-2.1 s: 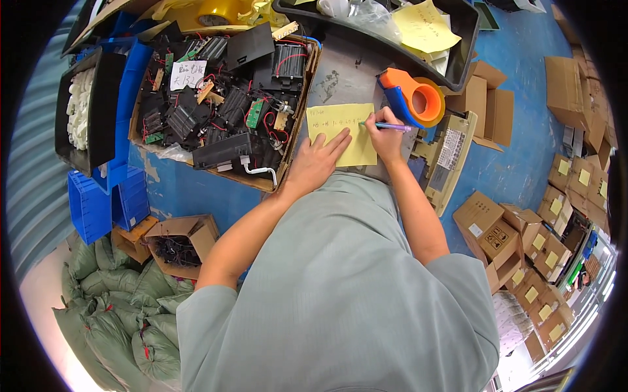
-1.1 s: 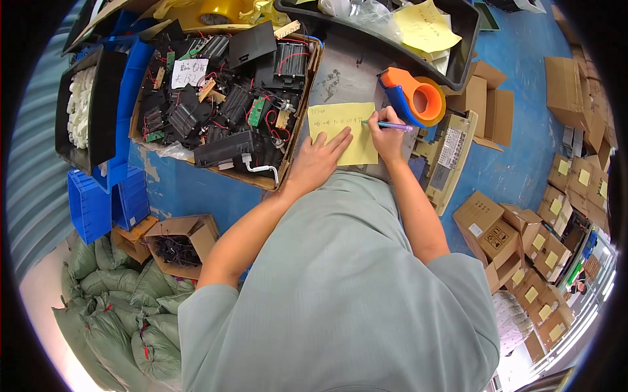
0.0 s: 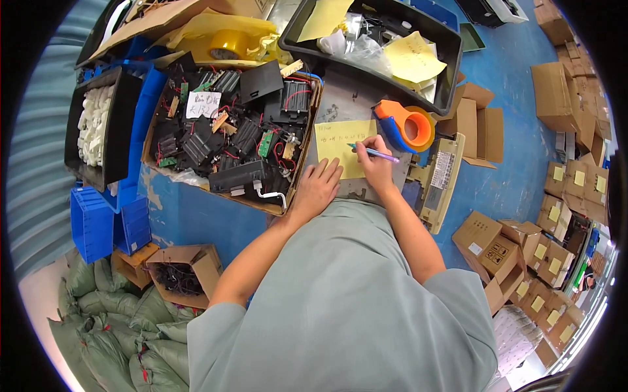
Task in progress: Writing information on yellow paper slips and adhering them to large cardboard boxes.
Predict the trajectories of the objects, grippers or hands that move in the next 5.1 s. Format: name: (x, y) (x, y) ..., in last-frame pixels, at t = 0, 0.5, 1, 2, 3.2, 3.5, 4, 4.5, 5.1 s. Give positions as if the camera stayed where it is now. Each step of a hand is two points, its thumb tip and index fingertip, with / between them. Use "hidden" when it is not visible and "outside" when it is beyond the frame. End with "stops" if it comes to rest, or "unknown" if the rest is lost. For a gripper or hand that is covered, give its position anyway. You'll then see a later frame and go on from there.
purple and teal pen: (374, 152) (361, 151) (358, 153) (360, 153) (385, 162) (385, 163) (389, 162) (392, 162) (398, 164)
right hand: (359, 145)/(362, 146) (349, 146)/(357, 153) (347, 148)/(356, 154) (349, 148)/(357, 154) (370, 155)/(378, 162) (369, 156)/(377, 163) unknown

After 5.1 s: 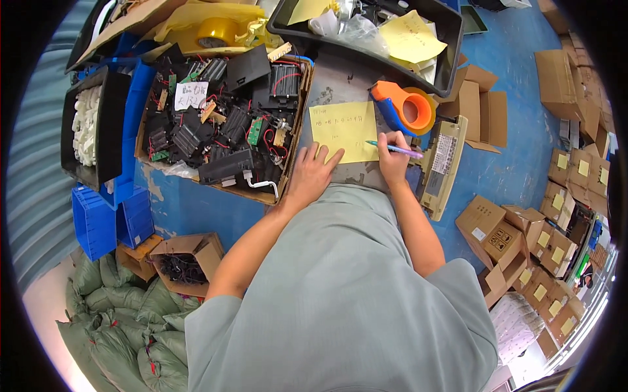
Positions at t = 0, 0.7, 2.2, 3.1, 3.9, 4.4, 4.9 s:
yellow handwritten paper slip: (343, 132) (339, 134) (343, 126) (342, 139) (347, 145) stops
purple and teal pen: (394, 148) (338, 93) (332, 82) stops
orange and blue tape dispenser: (404, 109) (404, 109) (406, 138) (406, 148) (390, 182) (370, 197) (377, 200)
left hand: (329, 168)/(340, 149) (325, 173)/(331, 155) (346, 156)/(343, 140) (332, 128)/(321, 117) (364, 163)/(369, 143) (344, 177)/(348, 179) (309, 160)/(315, 165)
right hand: (381, 138)/(384, 145) (345, 109)/(348, 95) (401, 149)/(412, 151) (404, 159)/(411, 159) (391, 207)/(400, 192) (370, 226)/(384, 206) (381, 232)/(403, 211)

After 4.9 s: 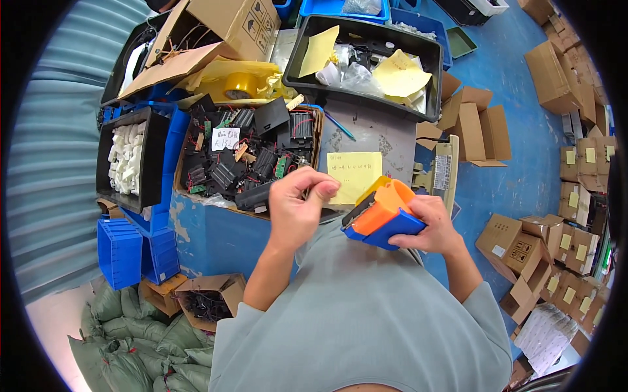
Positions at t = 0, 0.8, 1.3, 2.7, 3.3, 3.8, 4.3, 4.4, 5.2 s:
yellow handwritten paper slip: (354, 176) (354, 176) (354, 176) (354, 176) (358, 185) (366, 212) (369, 210) stops
orange and blue tape dispenser: (383, 214) (413, 209) (408, 162) (407, 146) stops
strip of clear tape: (341, 201) (279, 183) (344, 178) (319, 175) (343, 197) (346, 220) (355, 212) (356, 211) (359, 205)
left hand: (324, 182)/(329, 185) (192, 149)/(198, 150) (330, 212)/(323, 216) (270, 168)/(269, 166) (309, 216)/(307, 212) (305, 242)/(305, 237) (321, 231)/(321, 228) (322, 229)/(321, 226) (328, 225)/(327, 223)
right hand: (389, 240)/(406, 220) (415, 232)/(431, 215) (405, 165)/(418, 165) (376, 185)/(380, 185) (373, 197)/(387, 196) (382, 209)/(395, 207) (392, 189)/(401, 185) (393, 187)/(402, 182) (391, 181)/(396, 174)

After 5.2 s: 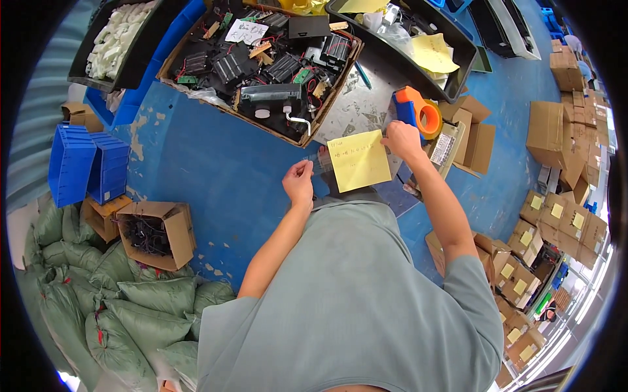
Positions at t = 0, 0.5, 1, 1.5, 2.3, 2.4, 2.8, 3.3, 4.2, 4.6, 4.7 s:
yellow handwritten paper slip: (359, 161) (356, 173) (400, 259) (448, 310) (515, 264) (523, 250) (543, 224) (567, 214) (594, 231) (596, 237) (597, 237)
strip of clear tape: (347, 154) (346, 167) (400, 257) (457, 309) (519, 264) (528, 249) (547, 223) (569, 214) (596, 231) (597, 237) (597, 237)
left hand: (309, 164)/(308, 163) (297, 173)/(295, 168) (357, 214)/(361, 209) (465, 279)/(471, 276) (525, 235)/(526, 233) (531, 220)/(531, 218) (549, 198)/(550, 196) (570, 192)/(570, 191) (600, 218)/(600, 218) (601, 224)/(601, 223) (602, 224)/(601, 224)
right hand: (385, 142)/(392, 137) (394, 162)/(403, 160) (411, 280)/(416, 282) (437, 324)/(439, 324) (505, 284)/(504, 284) (517, 270)/(515, 270) (538, 241)/(537, 241) (564, 229)/(563, 229) (590, 245)/(591, 247) (593, 250)/(594, 253) (593, 250)/(594, 253)

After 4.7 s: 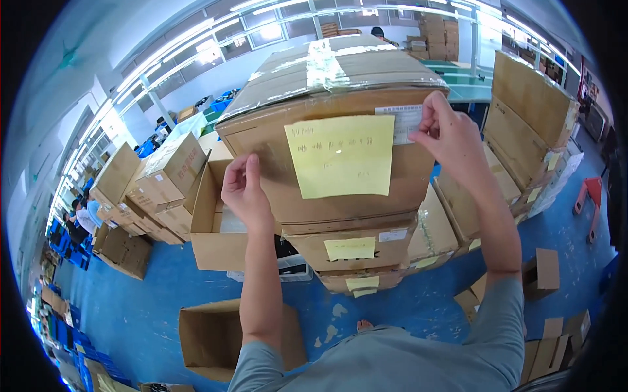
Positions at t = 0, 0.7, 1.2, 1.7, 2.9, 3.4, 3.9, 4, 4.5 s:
yellow handwritten paper slip: (341, 156) (335, 145) (335, 145) (336, 143) (350, 129) (339, 143) stops
strip of clear tape: (338, 147) (331, 136) (330, 135) (336, 135) (346, 121) (336, 131) stops
left hand: (253, 159)/(252, 158) (251, 151)/(251, 151) (238, 150)/(229, 154) (325, 172)/(311, 133) (358, 186)/(340, 135) (302, 283)/(284, 266) (339, 364)/(338, 364) stops
right hand: (415, 136)/(429, 121) (411, 120)/(422, 110) (422, 118)/(437, 103) (369, 165)/(371, 117) (363, 162)/(366, 123) (450, 255)/(461, 241) (434, 327)/(440, 323) (418, 309)/(422, 307) (411, 361)/(412, 362)

